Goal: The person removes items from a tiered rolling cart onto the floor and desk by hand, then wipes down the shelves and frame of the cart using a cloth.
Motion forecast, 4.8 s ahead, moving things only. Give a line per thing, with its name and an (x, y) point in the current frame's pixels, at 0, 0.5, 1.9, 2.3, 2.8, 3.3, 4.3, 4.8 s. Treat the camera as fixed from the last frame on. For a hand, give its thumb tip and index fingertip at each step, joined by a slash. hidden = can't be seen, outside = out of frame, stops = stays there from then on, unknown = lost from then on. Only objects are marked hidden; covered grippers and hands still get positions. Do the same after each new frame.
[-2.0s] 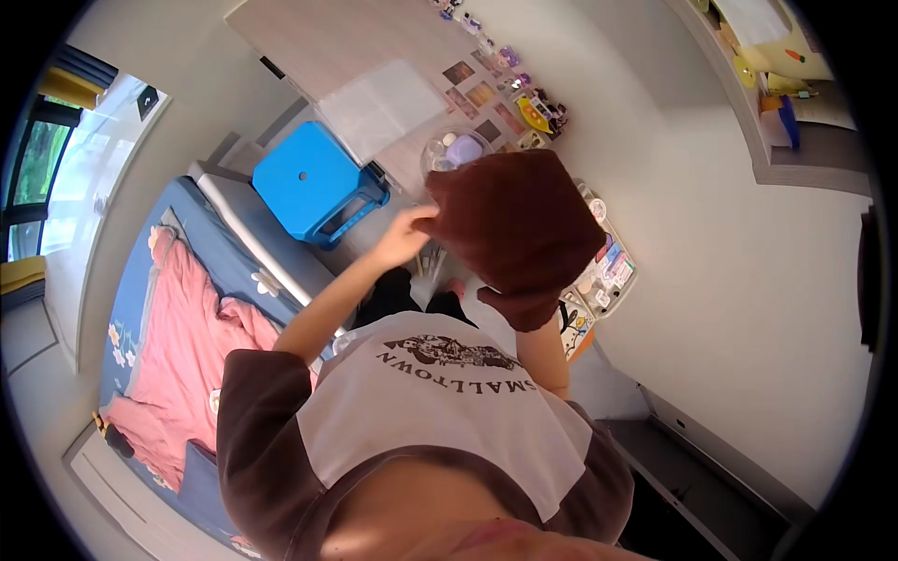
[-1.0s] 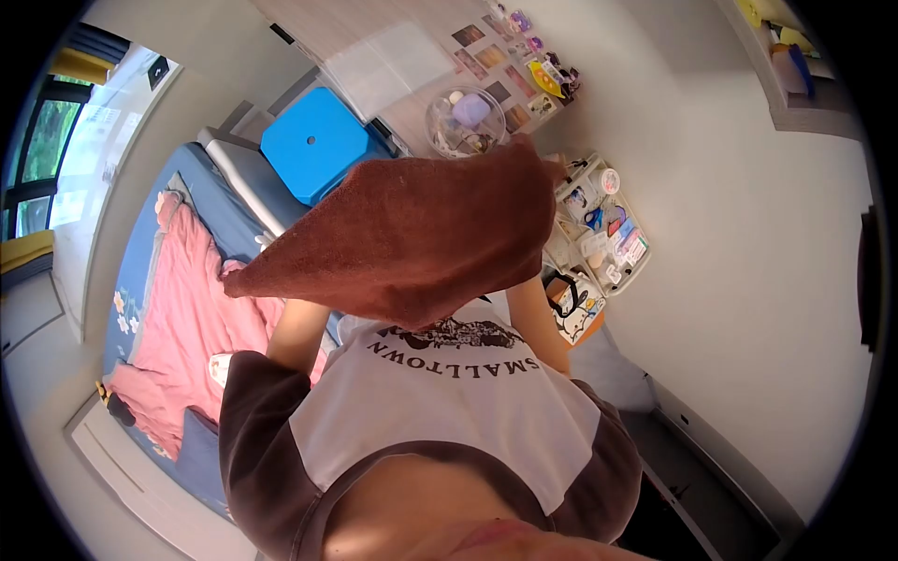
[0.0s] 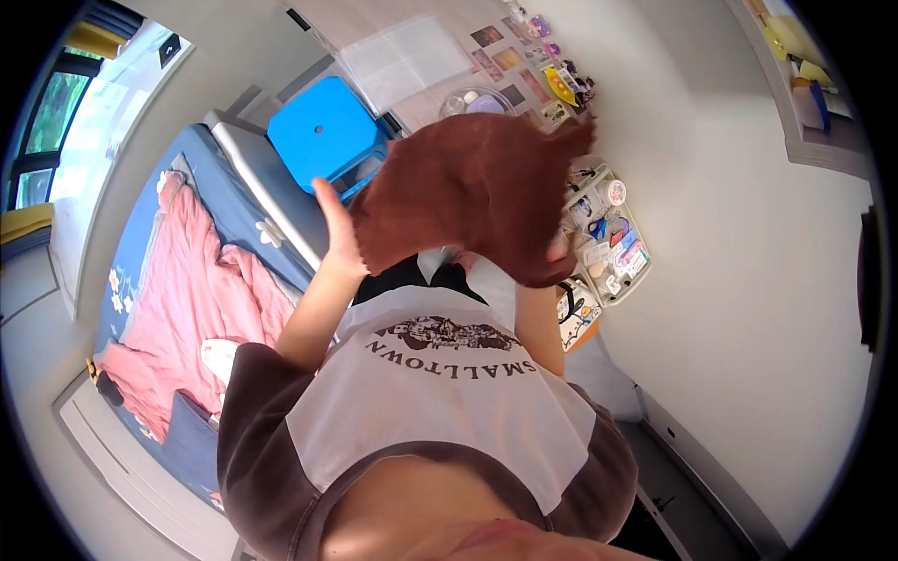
brown cleaning cloth: (470, 189) (455, 218) (533, 314) (548, 342) (580, 426) (515, 354) (482, 225) (495, 210)
left hand: (305, 182)/(406, 158) (453, 232)/(478, 219) (522, 300)/(529, 288) (534, 322)/(534, 308) (576, 450)/(571, 436) (498, 321)/(514, 319) (502, 238)/(498, 225) (510, 218)/(504, 206)
right hand: (487, 232)/(521, 165) (457, 237)/(464, 202) (538, 338)/(551, 322) (573, 360)/(575, 350) (634, 396)/(637, 389) (518, 347)/(502, 343) (525, 282)/(519, 281) (542, 271)/(546, 264)

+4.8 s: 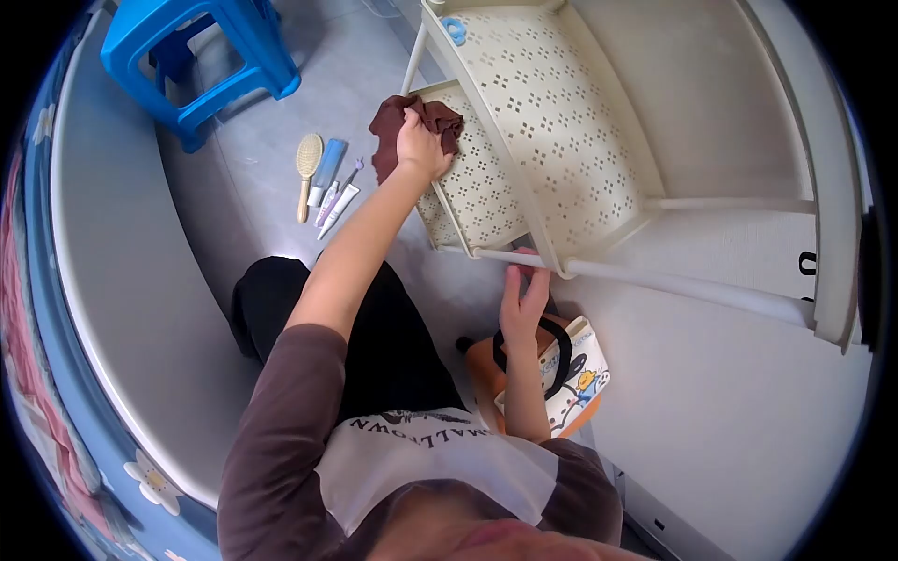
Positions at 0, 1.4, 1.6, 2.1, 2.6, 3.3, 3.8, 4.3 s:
brown cleaning cloth: (407, 129) (464, 229) (472, 239) (423, 114) (357, 151) (409, 141) (445, 107) (454, 107)
left hand: (441, 148)/(430, 124) (495, 240)/(483, 235) (497, 212)/(494, 222) (458, 113)/(440, 108) (416, 157)/(435, 141) (468, 115)/(432, 103) (495, 115)/(477, 102) (506, 117)/(492, 104)
right hand: (511, 270)/(525, 250) (596, 252)/(596, 242) (593, 249)/(596, 239) (593, 248)/(595, 237) (593, 250)/(595, 238) (592, 252)/(593, 245) (596, 253)/(589, 251) (596, 251)/(589, 251)

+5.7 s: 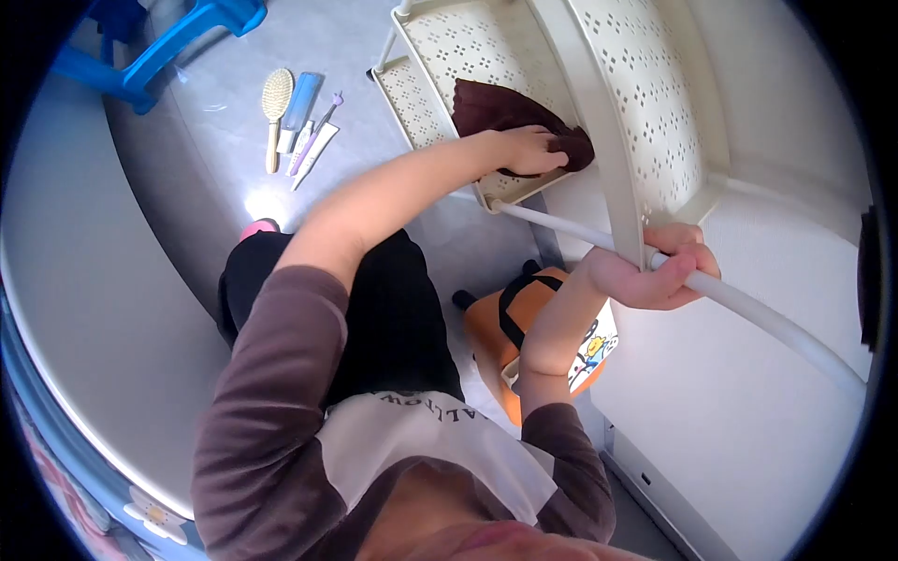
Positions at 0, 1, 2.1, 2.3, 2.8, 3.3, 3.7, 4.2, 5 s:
brown cleaning cloth: (516, 121) (504, 127) (376, 101) (321, 137) (314, 246) (301, 285) (312, 269) (345, 275) (370, 346)
left hand: (561, 164)/(557, 159) (523, 188)/(525, 164) (332, 29)/(399, 53) (235, 73)/(331, 71) (200, 223)/(265, 192) (195, 262)/(244, 233) (183, 250)/(238, 206) (250, 187)/(280, 141) (298, 304)/(386, 264)
right hand: (692, 254)/(685, 247) (692, 257)/(679, 250) (692, 263)/(682, 253) (684, 337)/(678, 308) (426, 322)/(359, 232) (348, 246)/(278, 243) (430, 270)/(350, 239) (412, 345)/(366, 271) (447, 283)/(356, 258)

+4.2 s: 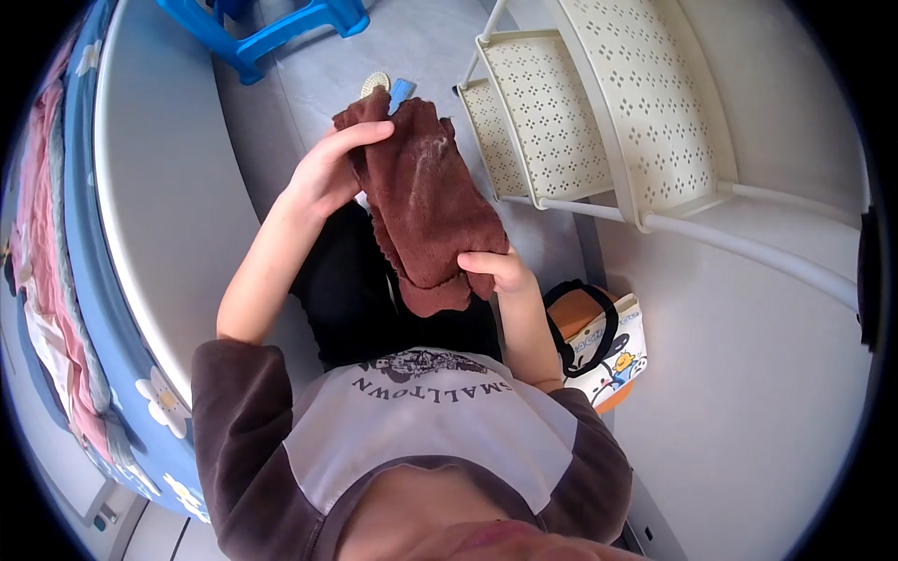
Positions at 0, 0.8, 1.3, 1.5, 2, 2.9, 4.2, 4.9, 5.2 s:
brown cleaning cloth: (425, 196) (432, 245) (437, 171) (437, 176) (447, 183) (518, 52) (540, 83) (569, 51) (580, 57)
left hand: (380, 121)/(399, 105) (393, 195)/(457, 175) (403, 177)/(403, 101) (410, 180)/(405, 114) (384, 75)/(394, 61) (493, 36)/(491, 33) (488, 44)/(476, 44) (487, 49)/(482, 43) (498, 75)/(482, 43)
right hand: (461, 261)/(438, 206) (494, 214)/(433, 193) (482, 167)/(425, 149) (481, 170)/(435, 149) (503, 184)/(460, 149) (496, 58)/(504, 51) (531, 80)/(532, 94) (538, 53)/(548, 41) (556, 63)/(571, 52)

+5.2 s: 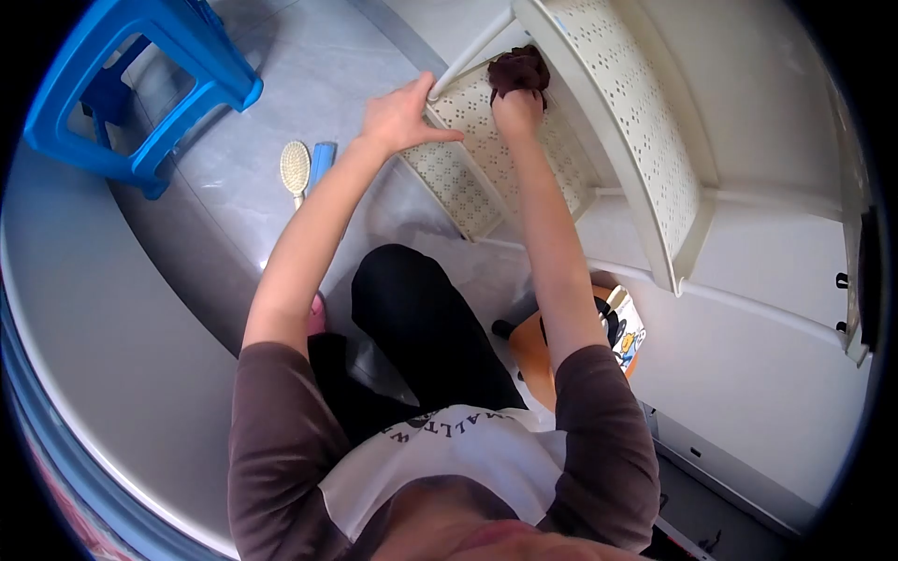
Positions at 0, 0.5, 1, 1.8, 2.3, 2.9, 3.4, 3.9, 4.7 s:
brown cleaning cloth: (519, 73) (485, 84) (481, 89) (484, 116) (526, 184) (524, 170) (494, 167) (502, 171) (484, 205)
left hand: (456, 130)/(426, 94) (455, 133)/(438, 83) (453, 134)/(442, 84) (452, 135)/(437, 86) (455, 134)/(437, 88) (446, 120)/(424, 79) (426, 130)/(473, 132) (463, 146)/(455, 120) (485, 210)/(504, 173)
right hand: (496, 86)/(507, 68) (462, 107)/(470, 82) (475, 86)/(468, 76) (489, 113)/(482, 106) (531, 192)/(533, 202) (566, 155)/(539, 138) (550, 164)/(513, 131) (542, 173)/(535, 143) (511, 184)/(484, 161)

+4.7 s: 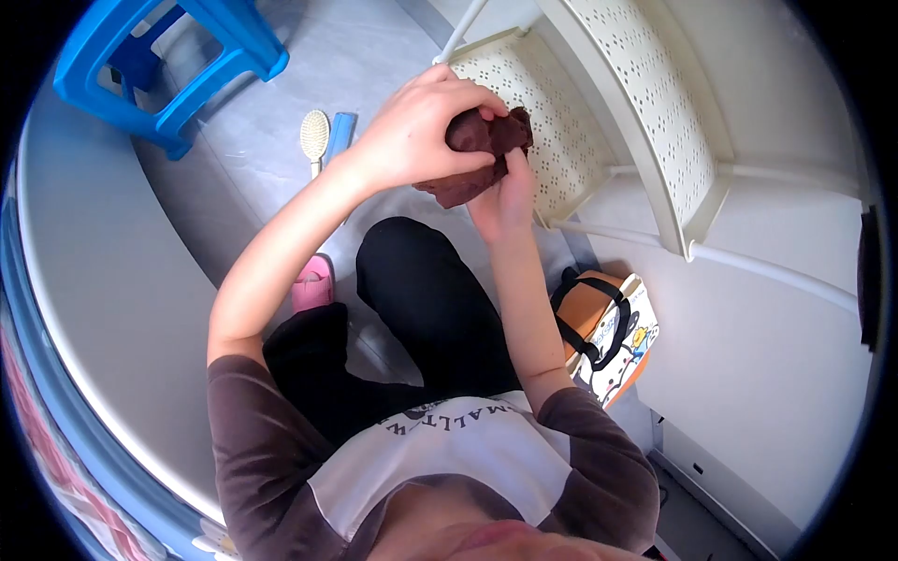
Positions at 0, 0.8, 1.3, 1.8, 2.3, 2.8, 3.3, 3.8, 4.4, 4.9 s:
brown cleaning cloth: (480, 147) (492, 295) (448, 339) (436, 296) (448, 288) (449, 294) (467, 327) (453, 304) (473, 325) (535, 189)
left hand: (477, 147)/(497, 110) (463, 334)/(485, 212) (443, 304)/(443, 300) (396, 205)/(407, 198) (433, 328)/(464, 291) (440, 361)/(445, 339) (446, 407)/(452, 388) (417, 279)/(411, 274) (475, 312)/(470, 295) (464, 46)/(451, 14)
right hand: (509, 130)/(484, 110) (518, 268)/(484, 229) (473, 341)/(443, 315) (478, 335)/(466, 311) (514, 344)/(503, 324) (514, 345)/(518, 338) (524, 353)/(524, 344) (490, 255)/(485, 254) (465, 318)/(435, 285) (580, 204)/(559, 167)

